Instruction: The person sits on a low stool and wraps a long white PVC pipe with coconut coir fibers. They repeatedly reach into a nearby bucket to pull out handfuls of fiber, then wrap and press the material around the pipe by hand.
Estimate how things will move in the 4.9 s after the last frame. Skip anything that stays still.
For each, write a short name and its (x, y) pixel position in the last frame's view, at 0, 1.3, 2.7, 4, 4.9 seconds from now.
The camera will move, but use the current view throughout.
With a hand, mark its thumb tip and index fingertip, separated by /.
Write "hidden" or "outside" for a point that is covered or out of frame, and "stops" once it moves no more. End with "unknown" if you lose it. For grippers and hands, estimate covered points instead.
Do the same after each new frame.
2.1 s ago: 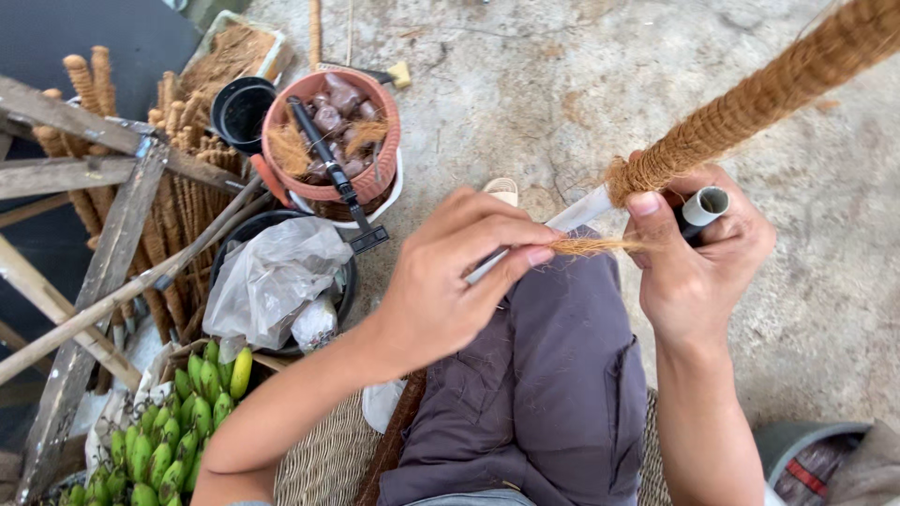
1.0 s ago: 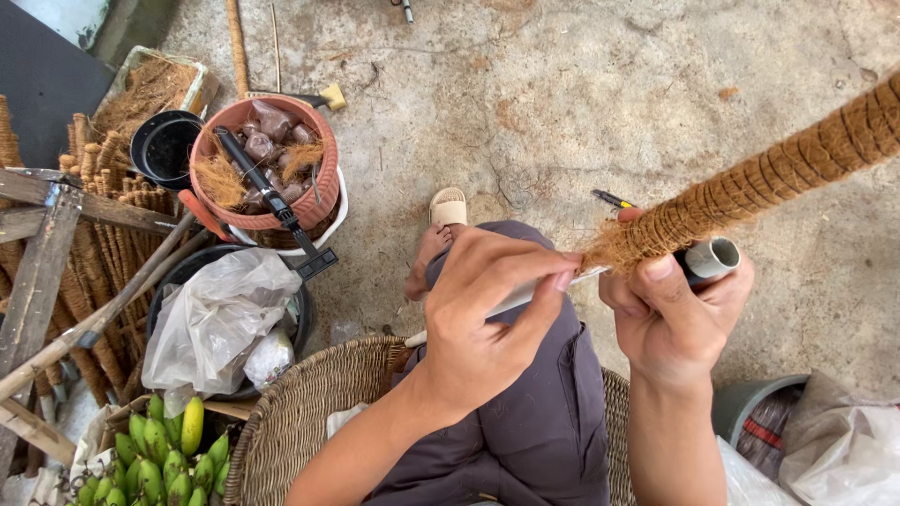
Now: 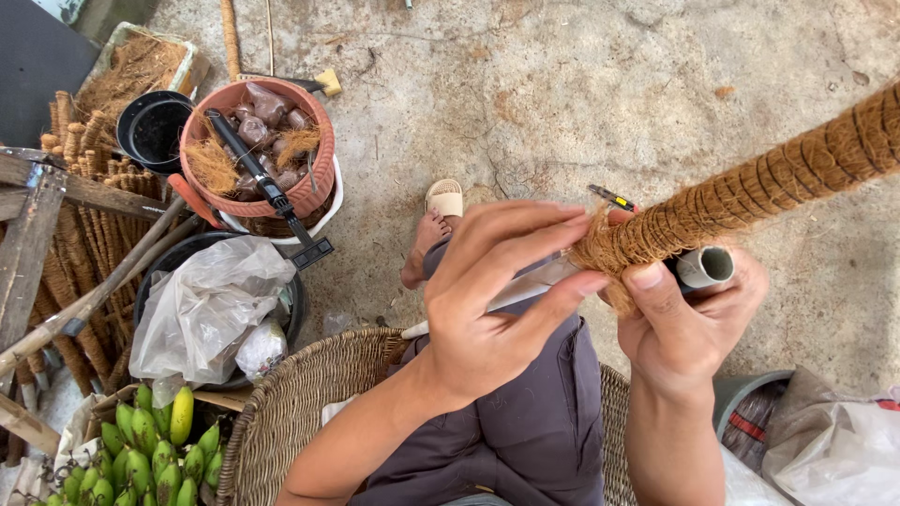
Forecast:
white PVC pipe wrapped in coir: (612, 247) (570, 249) (545, 261) (696, 391) (724, 312)
spool of black thread: (702, 270) (644, 260) (638, 285) (711, 284) (730, 430)
left hand: (592, 283)/(567, 226) (582, 259)/(553, 216) (542, 302)/(517, 256) (673, 397)/(668, 378) (699, 328)/(701, 312)
right hand: (644, 267)/(647, 233) (600, 273)/(617, 213) (582, 279)/(619, 236) (669, 297)/(707, 328) (687, 376)/(719, 392)

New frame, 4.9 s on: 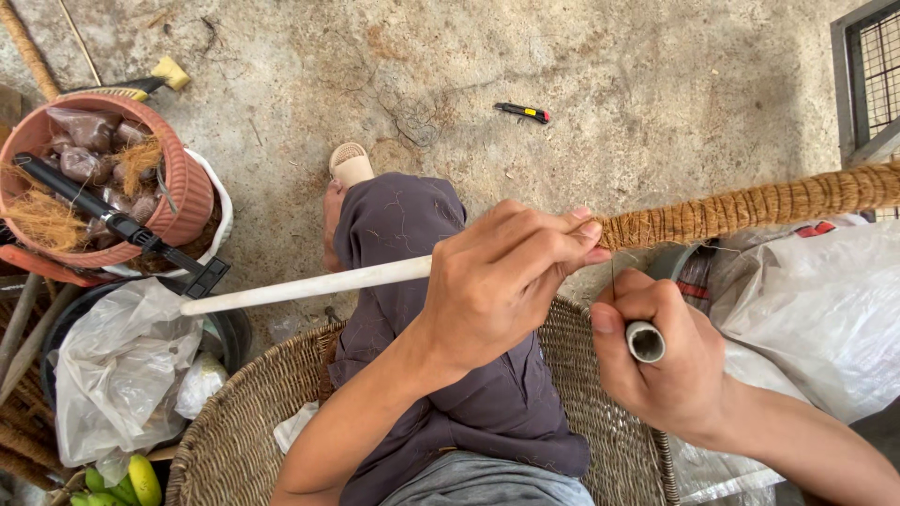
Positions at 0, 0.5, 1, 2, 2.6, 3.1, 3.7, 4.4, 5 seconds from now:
white PVC pipe wrapped in coir: (607, 232) (593, 249) (579, 342) (582, 295) (584, 299) (572, 294) (559, 245) (538, 223) (518, 207)
spool of black thread: (645, 342) (635, 207) (570, 253) (638, 283) (598, 398) (640, 330) (615, 248) (618, 219) (624, 247)
left hand: (590, 255)/(584, 242) (562, 269)/(557, 256) (553, 357)/(555, 334) (553, 319)/(568, 293) (566, 324)/(560, 309) (541, 310)/(530, 295) (519, 242)/(522, 243) (515, 254)/(515, 224) (488, 219)/(493, 218)
right hand: (598, 299)/(629, 307) (626, 207)/(615, 240) (540, 276)/(578, 297) (593, 299)/(622, 332) (563, 358)/(590, 355) (574, 320)/(600, 310) (563, 261)/(559, 208) (567, 233)/(563, 220) (566, 254)/(577, 250)

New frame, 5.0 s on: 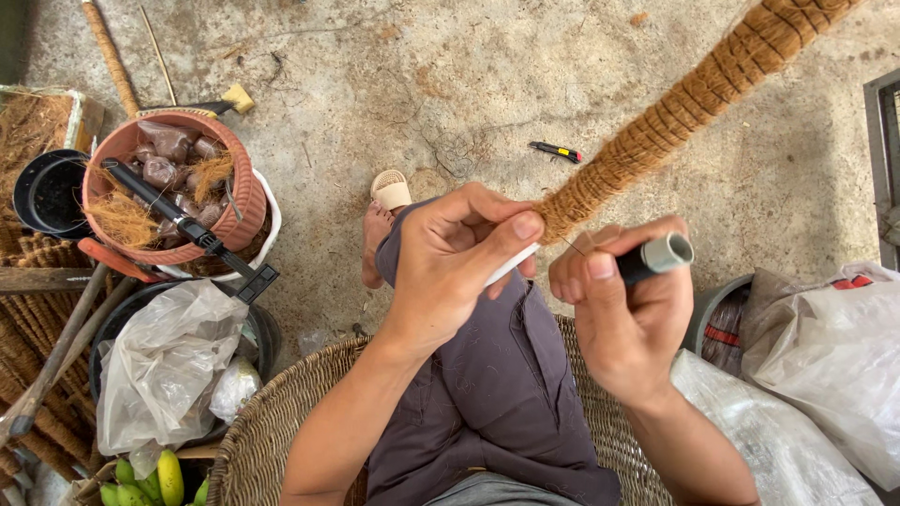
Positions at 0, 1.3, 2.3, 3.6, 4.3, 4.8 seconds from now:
white PVC pipe wrapped in coir: (555, 218) (596, 332) (614, 291) (530, 228) (442, 137) (361, 117)
spool of black thread: (652, 259) (610, 277) (663, 325) (571, 232) (492, 139) (392, 127)
left hand: (528, 226)/(531, 226) (584, 350)/(576, 336) (586, 300)/(578, 284) (504, 218)/(532, 214) (376, 145)/(383, 122) (351, 300)/(338, 294)
right hand: (598, 262)/(608, 260) (570, 294)/(600, 312) (611, 317)/(650, 305) (534, 251)/(523, 233) (445, 150)/(447, 144) (359, 127)/(375, 131)

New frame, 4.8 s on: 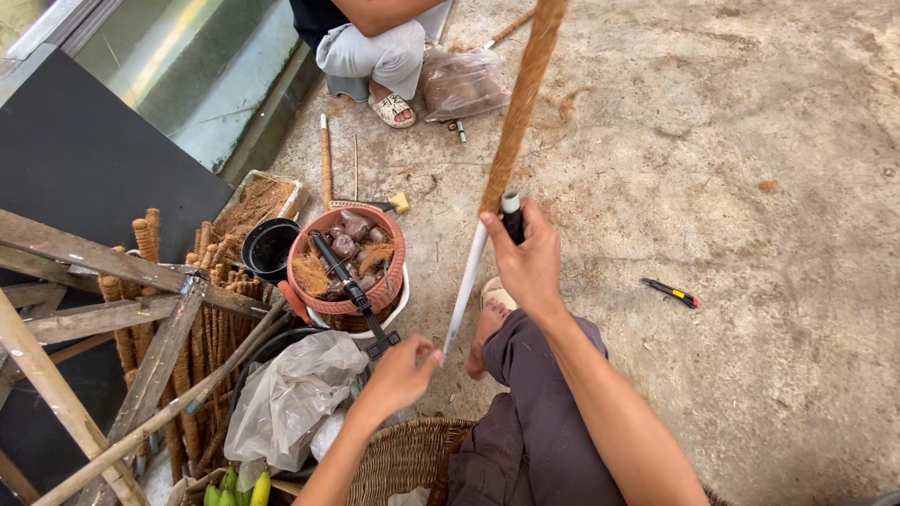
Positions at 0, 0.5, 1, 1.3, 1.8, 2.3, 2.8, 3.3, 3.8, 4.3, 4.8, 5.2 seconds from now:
white PVC pipe wrapped in coir: (491, 205) (480, 220) (469, 219) (465, 218) (450, 214) (443, 208) (436, 201) (414, 203) (417, 219) (418, 218) (425, 222) (432, 220)
spool of black thread: (512, 216) (499, 232) (488, 233) (485, 226) (472, 218) (464, 211) (456, 205) (436, 206) (438, 224) (438, 227) (445, 227) (453, 228)
tuft of coir fiber: (374, 256) (374, 256) (374, 256) (374, 256) (374, 256) (374, 256) (322, 199) (275, 196) (297, 219) (297, 215) (329, 234) (332, 244)
left hand: (440, 349)/(430, 342) (435, 360)/(423, 347) (441, 502)/(463, 415) outside/(456, 478) (348, 444)/(369, 410) (370, 247)/(361, 247) (359, 227)/(355, 228) (339, 218)/(349, 220) (333, 215)/(340, 222) (324, 217)/(337, 223) (344, 233)/(347, 235) (335, 237)/(322, 240)
right hand: (488, 212)/(498, 217) (476, 231)/(490, 237) (465, 229)/(479, 235) (461, 227)/(474, 231) (448, 221)/(461, 221) (444, 215)/(457, 216) (434, 210)/(450, 211) (416, 213)/(435, 215) (420, 233)/(438, 233) (419, 230)/(437, 230) (424, 229)/(445, 230) (434, 226)/(452, 229)

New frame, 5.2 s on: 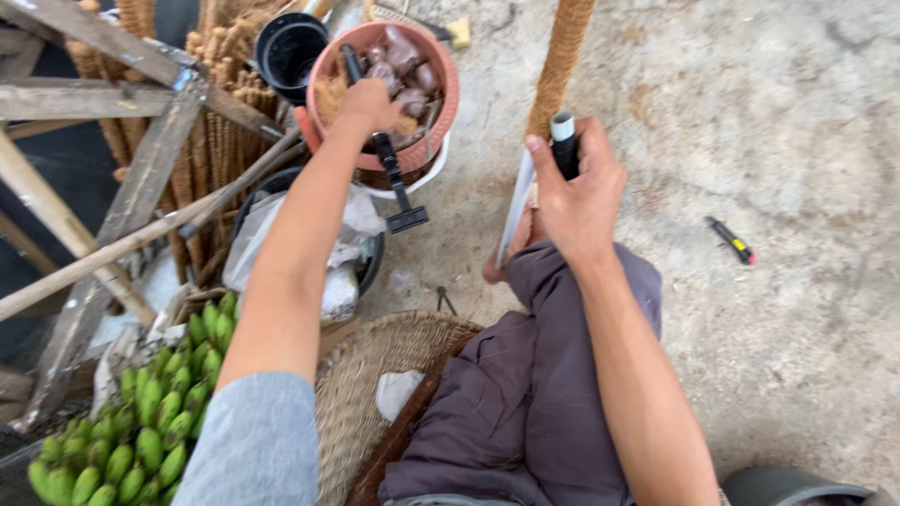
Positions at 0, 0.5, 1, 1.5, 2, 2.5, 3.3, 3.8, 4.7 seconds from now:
white PVC pipe wrapped in coir: (540, 126) (567, 121) (569, 120) (582, 121) (570, 133) (597, 132) stops
spool of black thread: (564, 145) (593, 139) (594, 139) (608, 138) (593, 151) (616, 149) stops
tuft of coir fiber: (401, 124) (424, 105) (433, 91) (456, 121) (504, 180) (699, 262) (572, 254) (565, 250) (593, 256)
left hand: (402, 100)/(386, 99) (418, 130)/(421, 116) (406, 136)/(433, 110) (395, 77)/(370, 74) (466, 141)/(486, 149) (515, 226)/(545, 189) (507, 235)/(532, 218) (513, 236)/(513, 238) (517, 230)/(526, 229)
right hand: (539, 135)/(563, 147) (563, 130)/(587, 145) (565, 130)/(589, 145) (574, 129)/(596, 144) (566, 141)/(589, 152) (589, 136)/(624, 135) (590, 135)/(614, 147) (594, 134)/(613, 140) (589, 138)/(612, 147)

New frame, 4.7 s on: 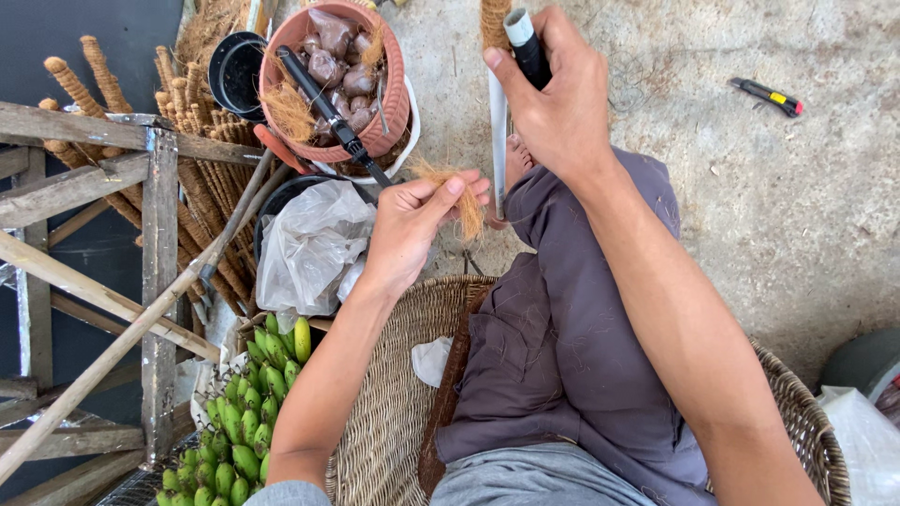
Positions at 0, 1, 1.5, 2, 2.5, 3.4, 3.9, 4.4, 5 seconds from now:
white PVC pipe wrapped in coir: (496, 39) (504, 36) (503, 36) (500, 38) (506, 35) (549, 82) (534, 75) (524, 69) (489, 59)
spool of black thread: (527, 46) (537, 43) (538, 44) (534, 47) (539, 48) (588, 92) (573, 83) (560, 74) (524, 65)
tuft of coir fiber: (457, 197) (429, 178) (438, 175) (332, 50) (331, 58) hidden hidden hidden (442, 163)
left hand: (457, 180)/(474, 173) (424, 178)/(457, 173) (450, 171)/(452, 167) (341, 53)/(362, 77) (342, 79)/(348, 102) (756, 254)/(804, 224) unknown
right hand: (494, 49)/(524, 49) (502, 44)/(528, 48) (503, 47)/(529, 53) (501, 53)/(527, 59) (504, 56)/(537, 60) (546, 86)/(571, 95) (531, 88)/(555, 95) (522, 77)/(547, 84) (490, 73)/(513, 72)

